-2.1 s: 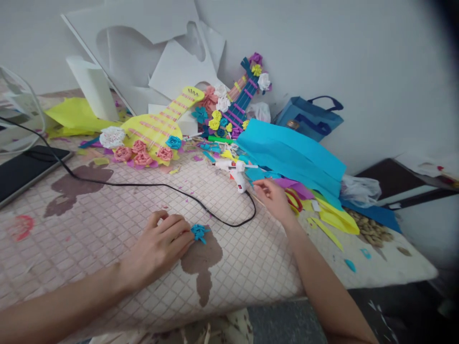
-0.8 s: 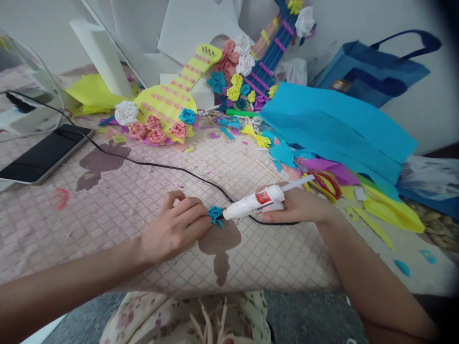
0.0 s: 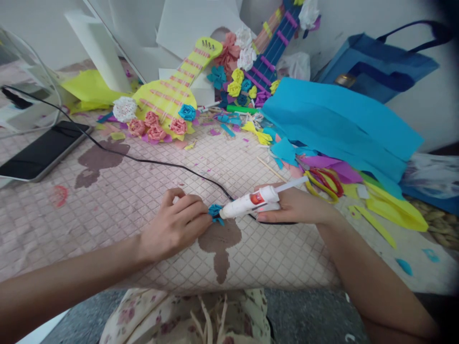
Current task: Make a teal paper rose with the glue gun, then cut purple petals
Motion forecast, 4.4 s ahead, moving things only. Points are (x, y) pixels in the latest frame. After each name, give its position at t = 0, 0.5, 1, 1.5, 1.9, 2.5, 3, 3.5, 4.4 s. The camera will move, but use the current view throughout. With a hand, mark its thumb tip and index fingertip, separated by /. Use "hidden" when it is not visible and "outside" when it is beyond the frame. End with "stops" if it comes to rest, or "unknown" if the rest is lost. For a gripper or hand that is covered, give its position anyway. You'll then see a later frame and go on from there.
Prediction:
white hot glue gun: (252, 201) (253, 200) (252, 200) (252, 200) (256, 197) (261, 191) (262, 187) (268, 158) (258, 142)
left hand: (207, 218)/(210, 220) (208, 218)/(211, 219) (208, 218)/(211, 218) (209, 218)/(211, 219) (210, 218)/(210, 219) (212, 218)/(210, 220) (214, 215)/(210, 217) (212, 215)/(218, 202) (214, 212)/(225, 193)
right hand: (257, 220)/(250, 211) (256, 219)/(250, 212) (256, 219)/(249, 210) (256, 219)/(250, 210) (259, 216)/(257, 209) (262, 210)/(261, 204) (263, 207)/(260, 201) (264, 174)/(262, 168) (259, 161)/(262, 146)

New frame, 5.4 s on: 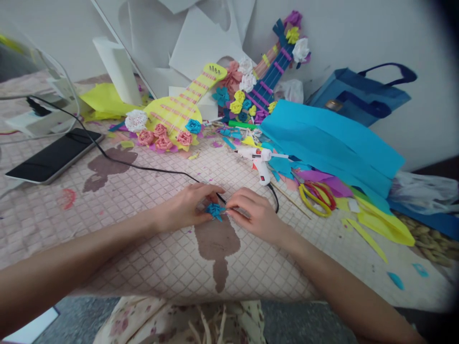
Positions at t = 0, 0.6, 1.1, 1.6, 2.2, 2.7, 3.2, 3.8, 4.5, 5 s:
left hand: (210, 213)/(225, 195) (212, 214)/(224, 195) (211, 216)/(224, 197) (211, 214)/(224, 202) (209, 213)/(223, 205) (211, 216)/(223, 207) (212, 215)/(222, 210) (210, 213)/(222, 210) (206, 213)/(223, 200) (206, 214)/(223, 202)
right hand: (230, 211)/(227, 212) (223, 221)/(217, 222) (223, 221)/(216, 222) (223, 220)/(217, 222) (222, 221)/(218, 224) (222, 221)/(216, 223) (228, 219)/(218, 219) (280, 186)/(283, 188) unknown

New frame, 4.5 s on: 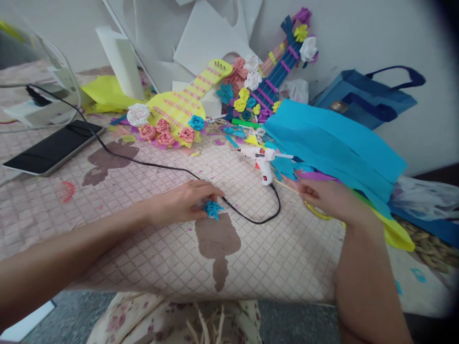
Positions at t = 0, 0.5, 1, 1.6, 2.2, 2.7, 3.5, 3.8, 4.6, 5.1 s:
thin wooden stick: (293, 199) (293, 196) (279, 204) (268, 199) (276, 198) (266, 199) (236, 232) (228, 233) (241, 227) (234, 210)
left hand: (207, 211)/(225, 199) (208, 212)/(225, 201) (210, 216)/(224, 201) (211, 215)/(225, 202) (210, 214)/(225, 201) (211, 216)/(226, 204) (209, 212)/(222, 193) (208, 214)/(224, 193) (204, 211)/(219, 189) (206, 221)/(226, 205)

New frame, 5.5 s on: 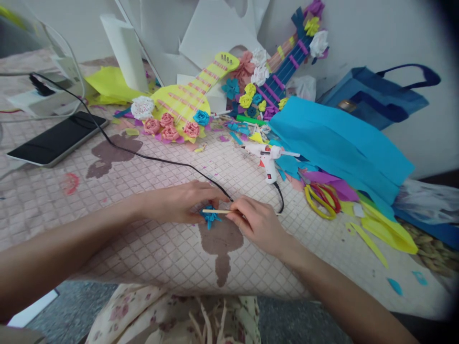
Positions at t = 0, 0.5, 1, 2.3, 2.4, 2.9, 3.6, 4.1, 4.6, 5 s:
teal paper rose: (210, 216) (210, 217) (209, 215) (211, 209) (212, 209) (211, 206) (210, 206) (209, 202) stops
left hand: (209, 217)/(229, 209) (208, 219)/(228, 212) (205, 221)/(228, 208) (207, 210)/(225, 204) (208, 210)/(225, 204) (209, 208)/(225, 203) (208, 211)/(223, 201) (208, 205)/(224, 201) stops
right hand: (228, 215)/(231, 217) (228, 215)/(232, 217) (230, 214)/(231, 214) (225, 222)/(218, 221) (226, 221)/(219, 221) (226, 218)/(222, 219) (225, 218)/(225, 220) (230, 216)/(219, 213) (220, 218)/(212, 216) (219, 217)/(213, 218)

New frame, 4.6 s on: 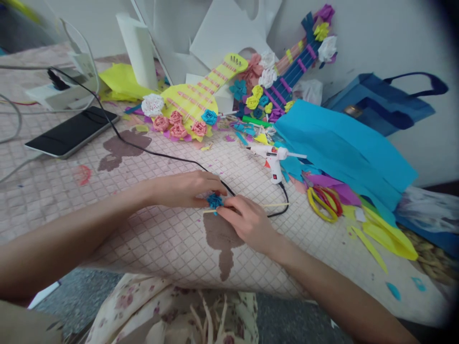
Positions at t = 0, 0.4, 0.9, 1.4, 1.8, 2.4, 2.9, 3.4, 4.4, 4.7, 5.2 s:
teal paper rose: (214, 201) (213, 201) (214, 203) (214, 203) (222, 202) (218, 204) (219, 204) (219, 205) (220, 207) stops
thin wooden stick: (245, 207) (245, 206) (248, 210) (246, 210) (251, 210) (248, 213) (251, 214) (254, 216) stops
left hand: (214, 205)/(228, 200) (213, 204)/(227, 200) (213, 205)/(227, 203) (215, 210)/(227, 199) (222, 211)/(216, 208) (215, 212)/(208, 214) (216, 213)/(213, 214) (215, 219)/(217, 217) (219, 215)/(215, 214) (218, 217)/(216, 218) (217, 217)/(217, 219)
right hand: (226, 214)/(218, 213) (224, 214)/(218, 214) (223, 215)/(219, 217) (222, 213)/(221, 217) (223, 213)/(223, 215) (222, 214)/(222, 215) (223, 215)/(223, 218) (224, 215)/(222, 215) (224, 218)/(223, 222) stops

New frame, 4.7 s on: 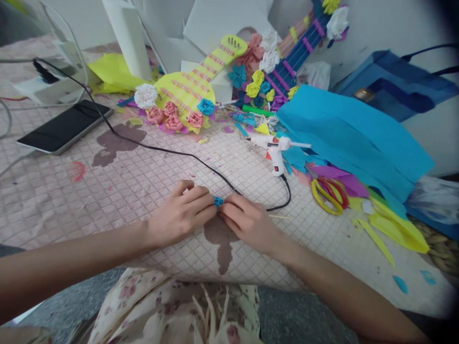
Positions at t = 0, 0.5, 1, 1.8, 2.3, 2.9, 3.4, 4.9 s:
white hot glue gun: (273, 146) (273, 146) (273, 146) (273, 146) (273, 146) (274, 146) hidden (250, 200)
teal paper rose: (219, 202) (218, 203) (219, 203) (217, 204) (216, 204) (210, 203) (210, 200) (209, 197)
thin wooden stick: (251, 213) (252, 213) (252, 214) (256, 214) (304, 185) (299, 182) (293, 178) (293, 178)
left hand: (215, 211)/(213, 212) (214, 211)/(214, 214) (216, 213)/(214, 211) (214, 212)/(216, 211) (207, 210)/(213, 211) (198, 207)/(205, 210) (195, 205)/(203, 211) (197, 201)/(204, 208)
right hand: (224, 214)/(221, 217) (224, 213)/(222, 216) (224, 213)/(223, 218) (254, 212)/(257, 218) (298, 175)/(295, 176) (266, 161)/(270, 161) unknown

